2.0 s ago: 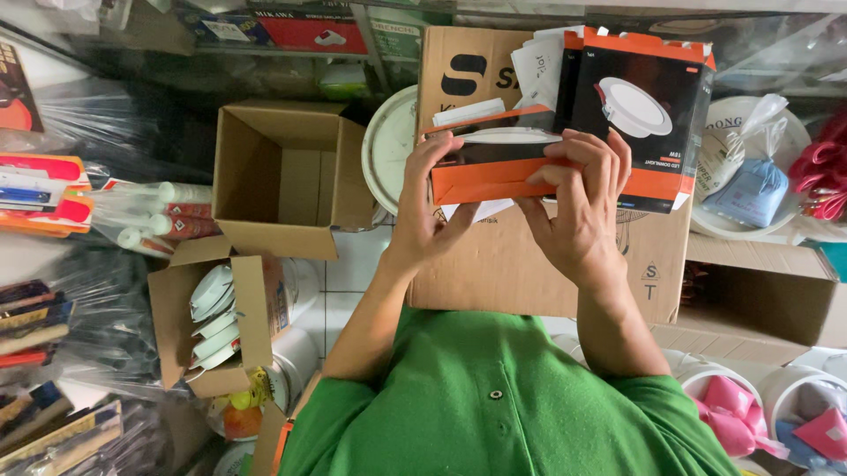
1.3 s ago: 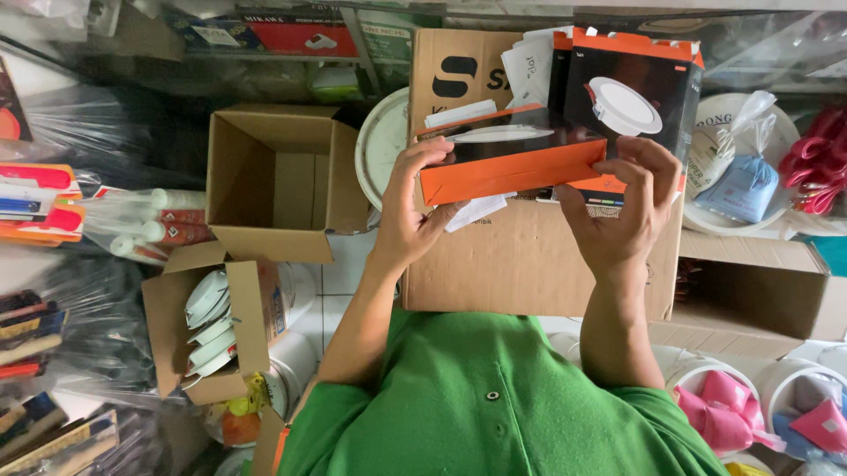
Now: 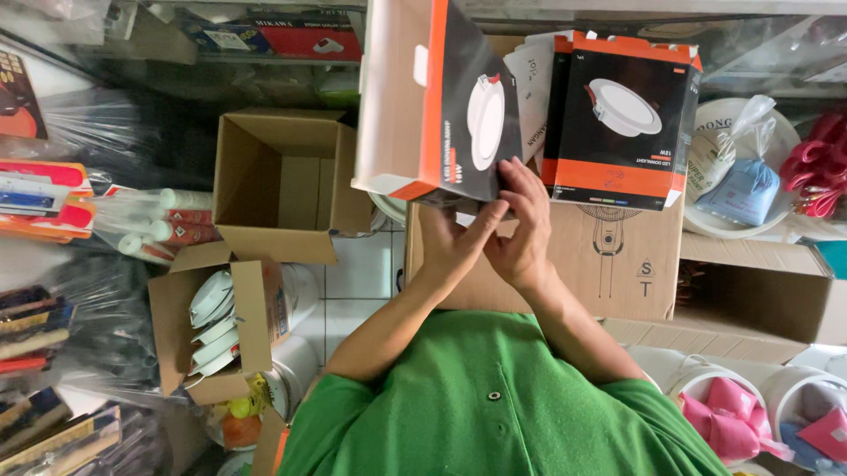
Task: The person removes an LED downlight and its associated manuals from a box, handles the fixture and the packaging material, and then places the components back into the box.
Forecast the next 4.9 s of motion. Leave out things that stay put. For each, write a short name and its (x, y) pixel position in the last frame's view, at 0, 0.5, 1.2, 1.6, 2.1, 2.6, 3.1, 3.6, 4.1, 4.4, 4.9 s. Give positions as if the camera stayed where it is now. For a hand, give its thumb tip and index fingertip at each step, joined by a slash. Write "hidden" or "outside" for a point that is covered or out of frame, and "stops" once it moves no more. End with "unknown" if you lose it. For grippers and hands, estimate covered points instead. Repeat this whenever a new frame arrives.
black and orange LED downlight box: (443, 106) (514, 198) (487, 192) (484, 183) (481, 185) (485, 173) (482, 160) (480, 147) (469, 113) (399, 100) (385, 100)
left hand: (501, 206)/(483, 178) (430, 243)/(438, 199) (407, 202)/(417, 163) (391, 185)/(419, 156) (396, 178)/(421, 154) (400, 180)/(413, 153) (406, 185)/(363, 150) (431, 180)/(401, 138) (422, 179)/(361, 160) (389, 165)/(335, 166) (380, 168)/(329, 173)
right hand: (484, 206)/(507, 186) (614, 192)/(610, 132) (602, 186)/(575, 148) (593, 161)/(583, 155) (578, 182)/(580, 184) (529, 194)/(566, 145) (518, 190)/(552, 149) (513, 180)/(553, 129) (545, 161)/(617, 98) (488, 194)/(498, 152) (478, 191)/(485, 131)

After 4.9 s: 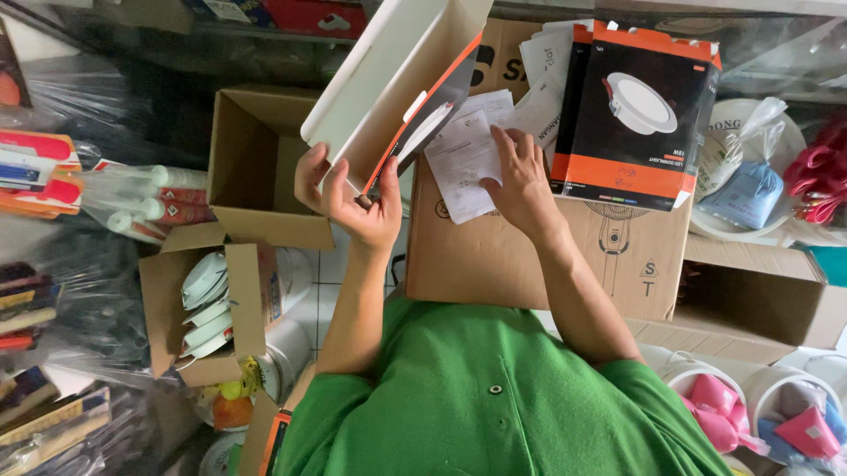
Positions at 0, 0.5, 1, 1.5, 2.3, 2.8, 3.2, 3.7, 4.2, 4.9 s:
black and orange LED downlight box: (400, 90) (380, 95) (377, 96) (374, 92) (530, 113) (521, 114) (523, 121) stops
white paper instruction sheet: (466, 167) (465, 174) (467, 173) (472, 181) (553, 194) (508, 187) stops
left hand: (390, 160)/(339, 163) (381, 162)/(334, 170) (379, 165)/(332, 172) (377, 166)/(326, 171) (472, 206)/(464, 183) (461, 188)/(454, 184) (463, 190)/(460, 186) (466, 191)/(460, 186) stops
right hand: (484, 186)/(495, 125) (439, 175)/(430, 125) (443, 172)/(436, 127) (458, 158)/(461, 135) (618, 158)/(645, 149) (574, 166)/(571, 158) (569, 186)/(566, 172) (566, 197)/(576, 190) (581, 192)/(571, 188) (575, 196)/(586, 193)

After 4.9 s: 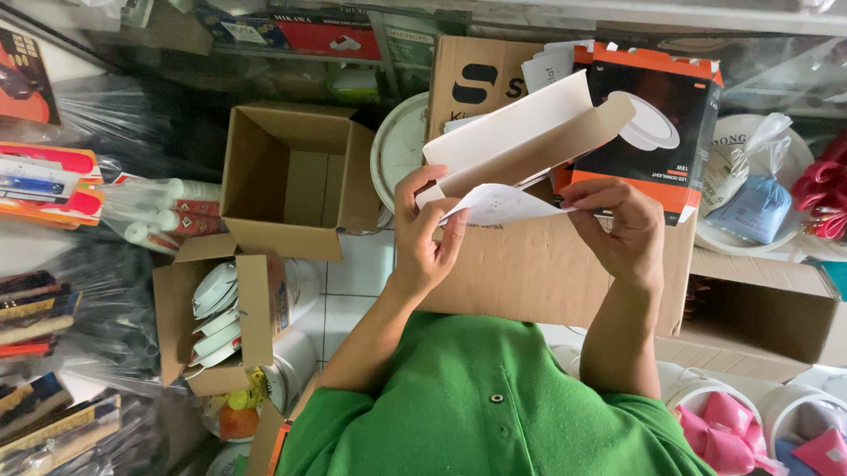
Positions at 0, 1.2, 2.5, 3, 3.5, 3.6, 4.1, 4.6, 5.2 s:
white paper instruction sheet: (506, 204) (509, 207) (518, 200) (517, 201) (518, 205) (518, 207) (516, 206) (565, 179) (672, 172)
right hand: (572, 211)/(583, 208) (563, 209)/(568, 204) (584, 180)/(586, 179) (587, 181)/(592, 177) (591, 181)/(596, 177) (587, 180)/(593, 176) (584, 185)/(596, 181) (643, 187)/(643, 180) (710, 153)/(740, 155)

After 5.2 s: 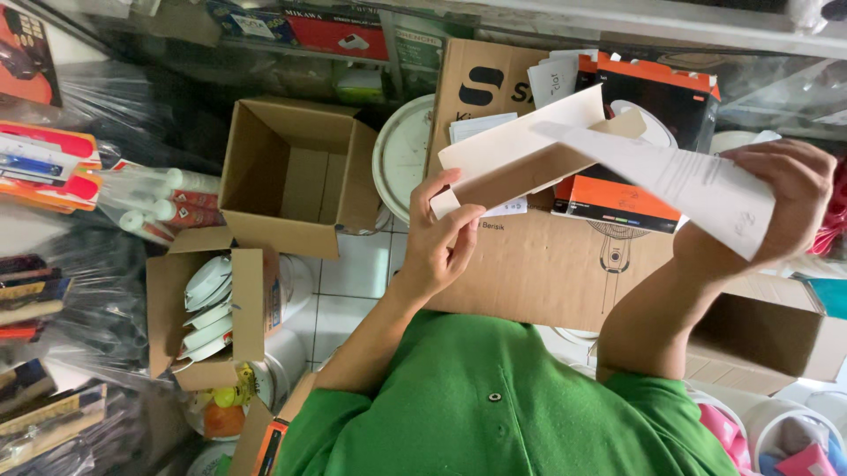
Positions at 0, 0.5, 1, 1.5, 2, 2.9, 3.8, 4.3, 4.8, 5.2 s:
black and orange LED downlight box: (529, 156) (531, 159) (537, 160) (542, 157) (518, 154) (250, 243) (163, 354) (172, 378) (171, 369) (173, 384)
white paper instruction sheet: (675, 178) (548, 193) (529, 194) hidden hidden hidden hidden hidden hidden hidden
left hand: (474, 218)/(479, 209) (475, 219)/(481, 210) (482, 215)/(484, 201) (483, 204)/(480, 187) (467, 210)/(470, 203) (243, 302)/(239, 292) (195, 393)/(187, 389) (216, 405)/(207, 398) (214, 390)/(200, 391) (219, 397)/(204, 400)
right hand: (713, 161)/(742, 163) (614, 165)/(602, 162) (566, 190)/(552, 183) (553, 190)/(555, 189) (535, 190)/(530, 187) (290, 253)/(281, 260) (204, 341)/(197, 347) (208, 364)/(176, 365) (268, 257)/(254, 255) (250, 282)/(236, 278)

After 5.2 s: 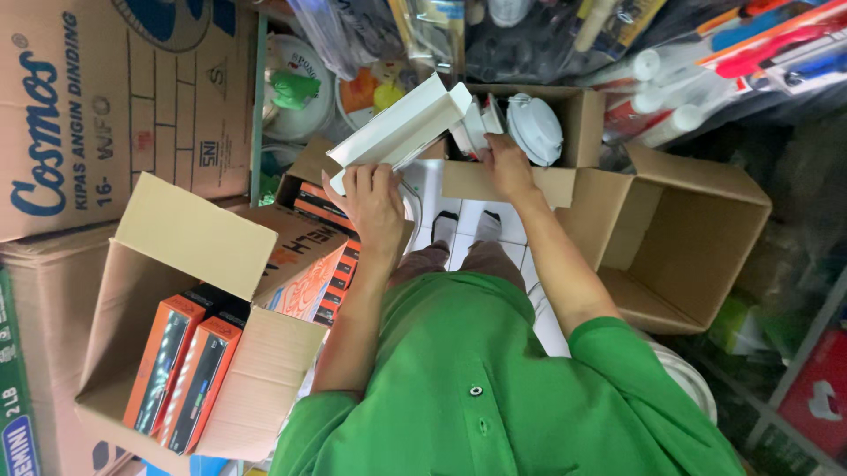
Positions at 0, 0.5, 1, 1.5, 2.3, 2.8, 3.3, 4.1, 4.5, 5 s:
black and orange LED downlight box: (401, 132) (398, 129) (394, 124) (452, 135) (464, 145) (468, 140) (477, 136) stops
white round LED downlight: (474, 126) (465, 95) (469, 106) (605, 147) (453, 183) (448, 188) (439, 191) (443, 179) stops
left hand: (393, 179)/(390, 168) (389, 181)/(387, 169) (389, 175)/(385, 165) (423, 170)/(428, 159) (450, 165)/(454, 161) (447, 166)/(453, 158) (446, 165)/(449, 159) (447, 166)/(448, 165) (444, 165)/(447, 165) (438, 163)/(446, 159)
right hand: (484, 150)/(486, 134) (466, 128)/(473, 124) (494, 103)/(499, 103) (703, 145)/(699, 136) (555, 133)/(558, 131) (546, 135)/(550, 133) (535, 136)/(540, 135) (523, 147)/(520, 144) (519, 145)/(517, 143) (544, 129)/(562, 104)

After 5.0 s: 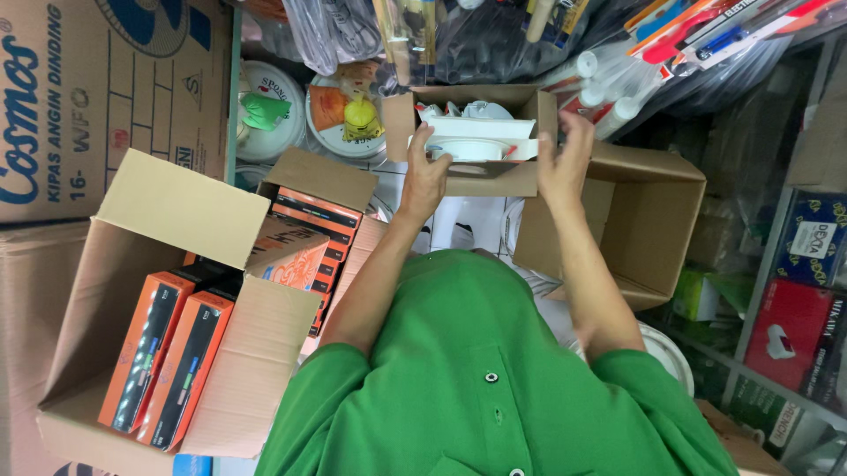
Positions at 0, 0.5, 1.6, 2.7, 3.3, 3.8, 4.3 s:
left hand: (441, 164)/(449, 160) (442, 165)/(448, 161) (431, 140)/(432, 121) (435, 149)/(436, 134) (444, 158)/(442, 134) (439, 157)/(438, 136) (435, 154)/(439, 136)
right hand: (545, 135)/(563, 113) (525, 144)/(523, 134) (535, 147)/(529, 135) (511, 166)/(512, 148) stops

